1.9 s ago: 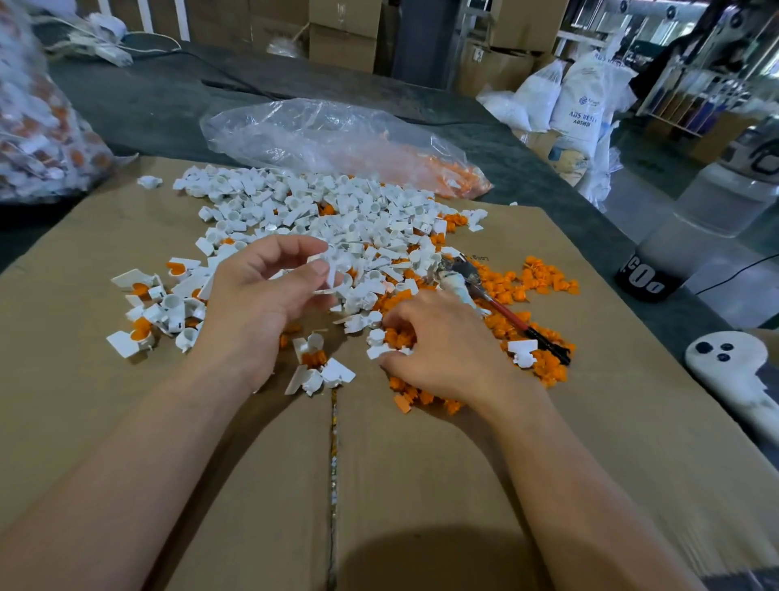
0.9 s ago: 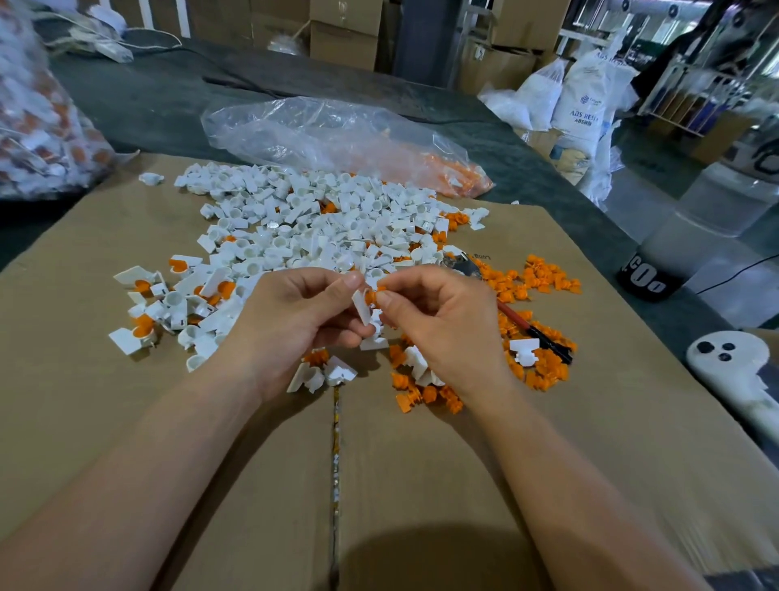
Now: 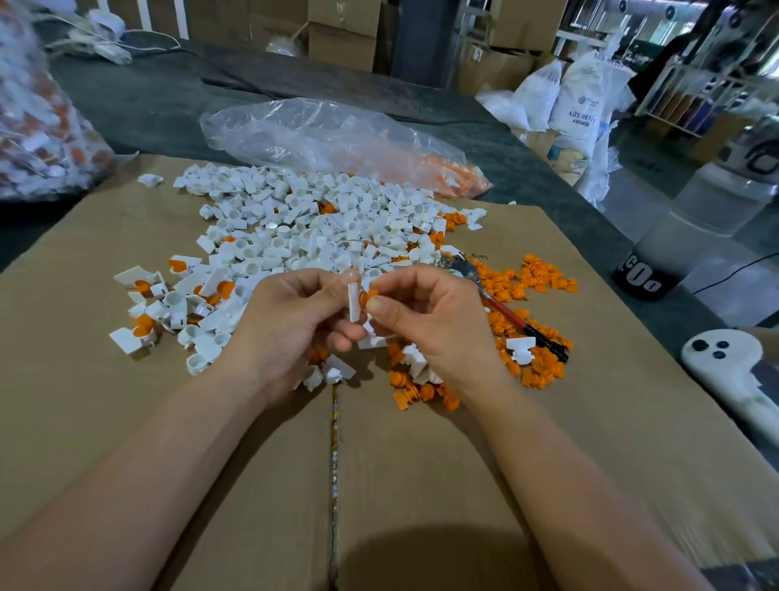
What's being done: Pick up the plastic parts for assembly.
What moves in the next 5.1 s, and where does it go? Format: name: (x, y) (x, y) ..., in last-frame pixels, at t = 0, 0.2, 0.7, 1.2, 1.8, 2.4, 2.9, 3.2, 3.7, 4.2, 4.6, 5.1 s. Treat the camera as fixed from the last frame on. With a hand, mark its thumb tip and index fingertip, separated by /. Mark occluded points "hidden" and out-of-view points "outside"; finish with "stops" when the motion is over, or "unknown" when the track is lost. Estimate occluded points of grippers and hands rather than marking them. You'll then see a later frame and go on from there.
pliers with red and black handles: (487, 296) (487, 296) (487, 296) (487, 296) (487, 296) (487, 296) (487, 296) (487, 296) (487, 296) (461, 296) (468, 296) (473, 297)
left hand: (359, 274)/(363, 297) (360, 276)/(346, 293) (375, 307)/(372, 295) (369, 311)/(366, 309) (365, 318)/(359, 317) (366, 316)/(357, 315) (365, 318)/(361, 319) (366, 320)/(356, 315) (370, 318)/(363, 312) (367, 316)/(358, 313) (365, 311)/(356, 308) (364, 307)/(356, 306)
right hand: (363, 306)/(370, 287) (363, 315)/(352, 286) (368, 310)/(367, 285) (366, 322)/(363, 295) (364, 316)/(357, 288) (366, 321)/(358, 285) (359, 323)/(354, 282) (363, 319)/(352, 281) (365, 317)/(360, 279) (455, 262)/(459, 245) (468, 305)/(494, 288) (447, 315)/(486, 311)

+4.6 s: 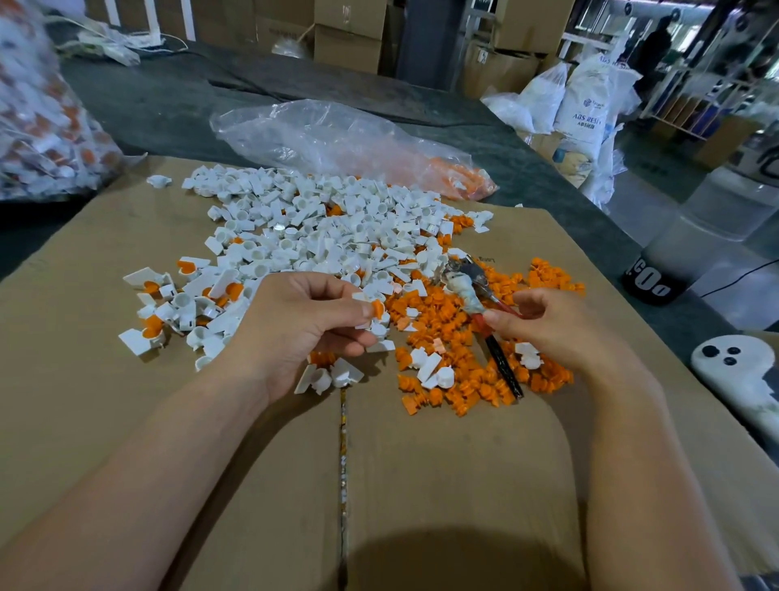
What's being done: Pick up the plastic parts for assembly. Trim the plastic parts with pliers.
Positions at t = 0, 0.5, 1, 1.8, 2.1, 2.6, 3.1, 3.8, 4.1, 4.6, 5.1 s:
pliers with red and black handles: (477, 300) (481, 301) (523, 253) (412, 298) (409, 301) (408, 304) (408, 306) (404, 306) (404, 307) (408, 301) (471, 280)
white plastic part: (366, 303) (365, 302) (346, 280) (329, 258) (331, 262) (332, 264) (334, 268) (328, 271) (328, 271) (329, 263) (240, 252)
orange plastic insert: (377, 310) (376, 306) (360, 282) (345, 260) (347, 263) (347, 266) (348, 268) (343, 272) (343, 273) (344, 263) (250, 260)
left hand: (375, 314)/(366, 311) (374, 311)/(366, 310) (358, 287)/(351, 285) (344, 264)/(338, 261) (345, 266)/(341, 265) (347, 271)/(344, 268) (350, 272)/(345, 272) (345, 274)/(342, 276) (344, 274)/(340, 275) (342, 267)/(334, 264) (221, 247)/(248, 207)
right hand: (477, 310)/(502, 291) (455, 319)/(494, 315) (503, 278)/(492, 258) (408, 324)/(400, 277) (402, 326)/(397, 297) (397, 327)/(400, 313) (396, 326)/(404, 317) (383, 321)/(398, 315) (388, 325)/(409, 323) (383, 318)/(409, 304) (441, 298)/(475, 269)

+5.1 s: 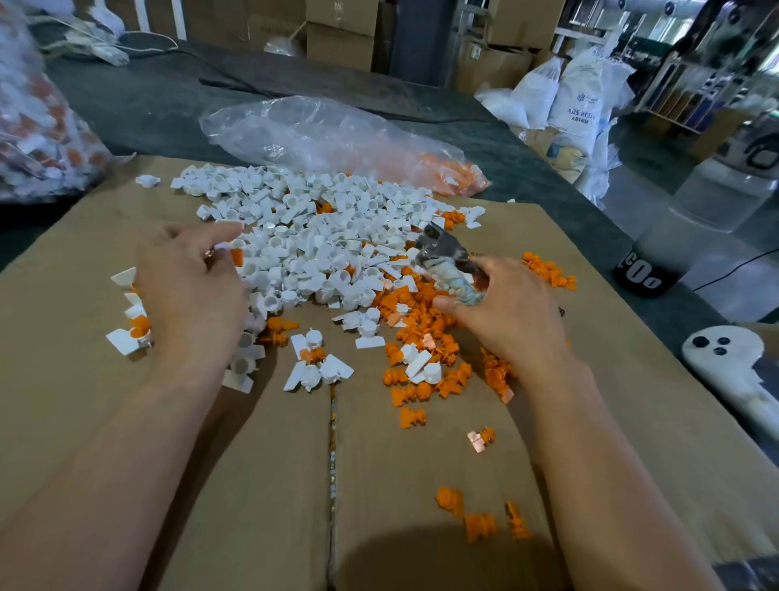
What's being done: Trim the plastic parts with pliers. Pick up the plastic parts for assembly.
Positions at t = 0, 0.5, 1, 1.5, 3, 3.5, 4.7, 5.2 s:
pliers with red and black handles: (460, 274) (487, 286) (479, 289) (472, 287) (489, 293) stops
white plastic part: (225, 250) (220, 259) (215, 268) stops
orange plastic insert: (236, 257) (227, 265) (217, 274) stops
white plastic part: hidden hidden hidden hidden (357, 300) (366, 310) (375, 334) (366, 310)
orange plastic insert: hidden hidden hidden hidden hidden (388, 301) (388, 328) (380, 313)
left hand: (207, 245)/(233, 205) (229, 272)/(265, 228) (370, 341)/(381, 343) (363, 350)/(365, 326) (364, 314)/(378, 275) (384, 337)/(387, 293) (385, 345)/(396, 317) (389, 325)/(387, 279)
right hand: (430, 293)/(465, 263) (454, 307)/(493, 282) (444, 301)/(489, 279) (443, 288)/(456, 259) (395, 354)/(373, 335) (389, 305)/(386, 291) (386, 336)/(395, 346) (383, 322)/(369, 309)

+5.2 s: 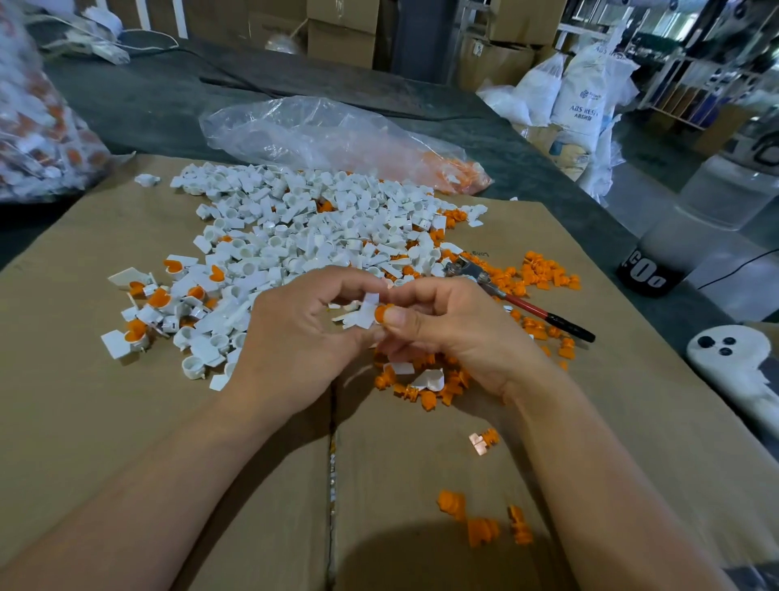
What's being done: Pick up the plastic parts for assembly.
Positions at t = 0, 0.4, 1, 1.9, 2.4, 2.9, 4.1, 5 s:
left hand: (390, 326)/(388, 280) (384, 324)/(395, 267) (380, 330)/(372, 325) (372, 332)/(369, 327) (365, 329)/(361, 326) (374, 329)/(364, 323) (368, 332)/(365, 325) (366, 321)/(355, 311)
right hand: (384, 324)/(370, 310) (381, 316)/(380, 294) (373, 339)/(368, 312) (367, 332)/(359, 288) (365, 332)/(358, 288) (367, 327)/(362, 300) (368, 325)/(360, 286) (472, 250)/(479, 228)

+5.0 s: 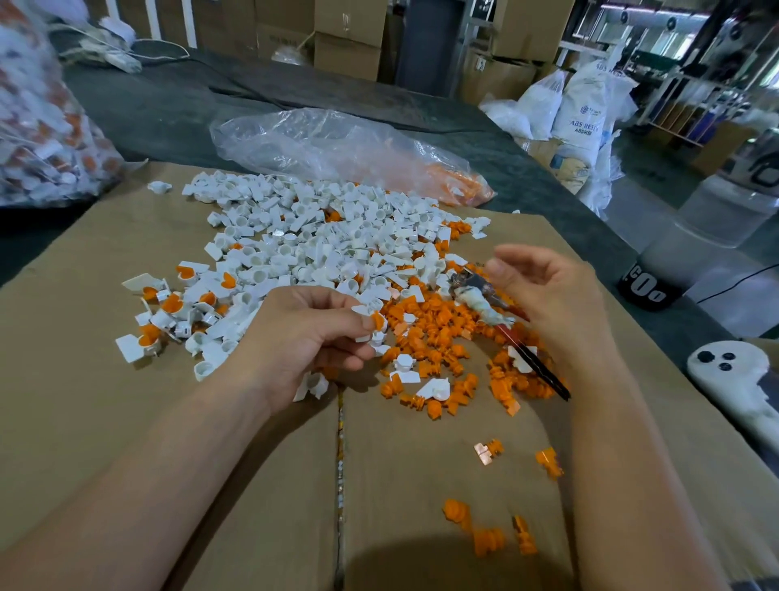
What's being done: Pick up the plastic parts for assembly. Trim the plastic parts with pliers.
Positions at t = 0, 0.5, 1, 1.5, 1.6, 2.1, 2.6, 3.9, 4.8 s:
pliers with red and black handles: (489, 307) (492, 308) (498, 264) (403, 293) (400, 295) (400, 300) (393, 303) (495, 281) (491, 304)
white plastic part: (366, 316) (366, 311) (349, 291) (317, 264) (316, 263) (319, 267) (316, 272) hidden hidden
orange plastic insert: (377, 322) (377, 316) (363, 293) (332, 261) (330, 261) (333, 266) (329, 272) hidden hidden
left hand: (375, 330)/(364, 320) (378, 325)/(369, 317) (362, 300)/(357, 292) (335, 274)/(328, 264) (334, 272)/(327, 266) (337, 276)/(331, 267) (331, 275)/(327, 274) (209, 277)/(238, 234) (326, 350)/(361, 343)
right hand: (479, 262)/(486, 242) (472, 347)/(509, 323) (489, 289)/(499, 252) (416, 325)/(404, 268) (413, 327)/(401, 270) (415, 334)/(400, 303) (412, 334)/(404, 325) (471, 305)/(514, 274) (460, 322)/(507, 295)

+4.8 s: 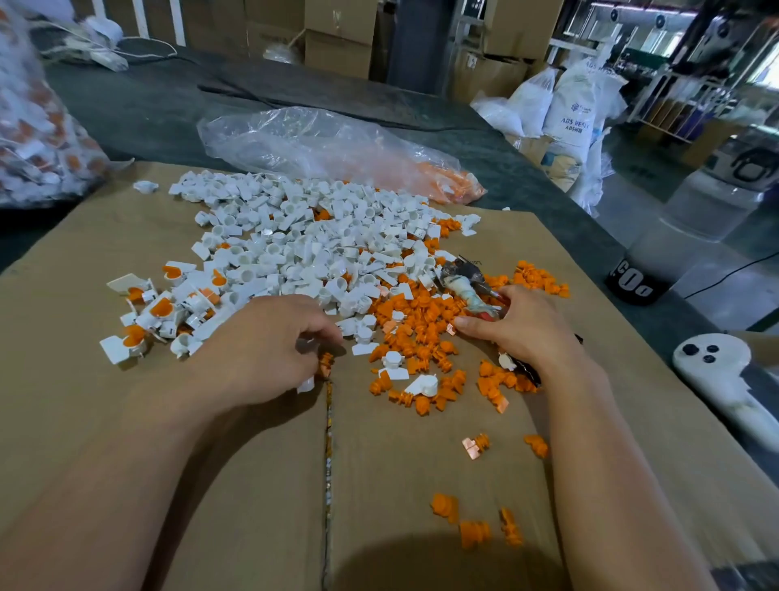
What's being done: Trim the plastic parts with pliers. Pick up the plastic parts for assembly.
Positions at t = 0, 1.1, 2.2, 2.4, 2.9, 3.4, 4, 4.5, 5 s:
white plastic part: hidden (346, 305) (361, 317) (363, 317) (363, 326) (359, 306) (359, 314) (356, 317) (350, 319)
orange plastic insert: hidden (378, 372) (374, 312) (376, 312) (374, 321) (375, 306) (373, 318) (370, 323) (365, 322)
left hand: (314, 348)/(349, 341) (348, 294)/(355, 300) (362, 325)/(371, 309) (363, 325)/(371, 309) (364, 327)/(378, 312) (359, 316)/(365, 294) (358, 329)/(365, 308) (371, 332)/(370, 312) (360, 332)/(360, 328)
right hand: (449, 318)/(496, 291) (367, 380)/(363, 361) (367, 313)/(374, 306) (370, 311)/(374, 306) (369, 318)/(366, 317) (368, 316)/(370, 292) (367, 329)/(371, 313) (363, 337)/(361, 316) (361, 330)/(354, 285)

